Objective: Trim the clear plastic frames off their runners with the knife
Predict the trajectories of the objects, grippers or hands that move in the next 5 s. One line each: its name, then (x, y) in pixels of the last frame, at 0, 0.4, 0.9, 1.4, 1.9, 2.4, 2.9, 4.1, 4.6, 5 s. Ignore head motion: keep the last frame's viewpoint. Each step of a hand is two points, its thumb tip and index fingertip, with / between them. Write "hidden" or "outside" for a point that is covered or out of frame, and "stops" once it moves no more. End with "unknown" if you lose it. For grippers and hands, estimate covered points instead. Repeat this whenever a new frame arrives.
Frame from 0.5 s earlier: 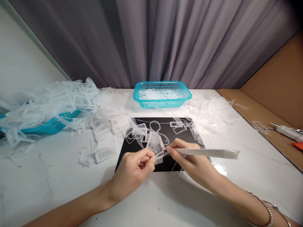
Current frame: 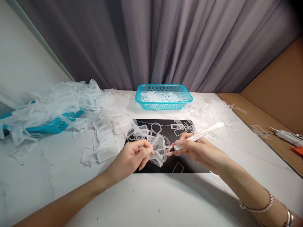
white craft knife: (197, 136) (191, 139) (192, 138) (193, 143) (185, 129) (169, 123) (215, 142) (213, 169) (206, 186) (215, 188)
bunch of clear plastic frames on runners: (158, 151) (158, 155) (158, 152) (161, 159) (155, 153) (153, 152) (157, 156) (159, 159) (159, 160) (160, 162)
left hand: (152, 149)/(152, 157) (160, 155)/(157, 165) (153, 142)/(147, 153) (166, 172)/(160, 170) (151, 143)/(147, 147) (148, 154)/(145, 156) (167, 155)/(158, 161) (170, 154)/(160, 163) (164, 159)/(153, 164) (163, 163)/(150, 166)
right hand: (177, 141)/(182, 148) (172, 142)/(179, 148) (174, 144)/(184, 149) (176, 158)/(188, 163) (178, 149)/(188, 150) (172, 142)/(178, 145) (183, 143)/(185, 152) (175, 155)/(173, 160) (179, 158)/(176, 163) (178, 162)/(175, 169)

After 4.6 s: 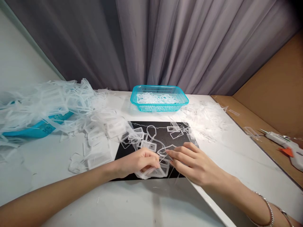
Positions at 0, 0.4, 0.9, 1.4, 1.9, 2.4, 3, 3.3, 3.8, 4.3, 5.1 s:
white craft knife: (204, 194) (213, 197) (193, 151) (195, 154) (207, 163) (210, 168) (216, 160) (205, 139) (191, 149) (186, 144) (197, 95)
bunch of clear plastic frames on runners: (155, 167) (156, 169) (159, 174) (159, 174) (159, 173) (158, 173) (158, 163) (159, 161) (157, 161) (152, 164) (150, 162)
single clear plastic frame: hidden hidden hidden hidden hidden hidden hidden hidden (179, 165) (174, 156) (170, 113)
left hand: (161, 166)/(149, 171) (159, 170)/(146, 174) (161, 168)/(146, 182) (161, 167)/(154, 185) (161, 163)/(160, 182) (160, 164)/(165, 180) (157, 164)/(166, 168) (153, 152)/(161, 157) (171, 165)/(175, 158) (167, 155)/(166, 164) (140, 148)/(145, 143)
right hand: (176, 164)/(173, 169) (175, 169)/(172, 176) (172, 155)/(177, 163) (170, 156)/(175, 166) (172, 156)/(171, 165) (175, 155)/(173, 163) (184, 143)/(181, 146) (187, 138)/(189, 145) (178, 146)/(176, 161) (182, 139)/(183, 150) (173, 101)/(169, 108)

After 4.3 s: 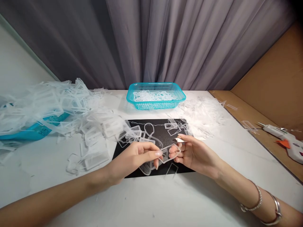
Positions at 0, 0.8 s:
white craft knife: (182, 141) (191, 91)
single clear plastic frame: (169, 153) (165, 110)
left hand: (162, 152)/(162, 162) (136, 147)/(141, 142)
right hand: (177, 136)/(178, 147) (167, 98)/(164, 105)

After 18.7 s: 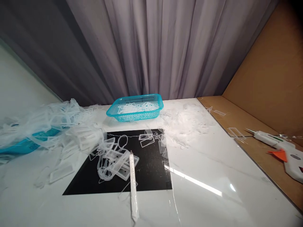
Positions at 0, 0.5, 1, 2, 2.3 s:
white craft knife: (133, 186) (133, 186) (133, 186) (132, 170) (134, 171)
bunch of clear plastic frames on runners: (118, 165) (118, 165) (126, 170) (121, 166) (121, 165)

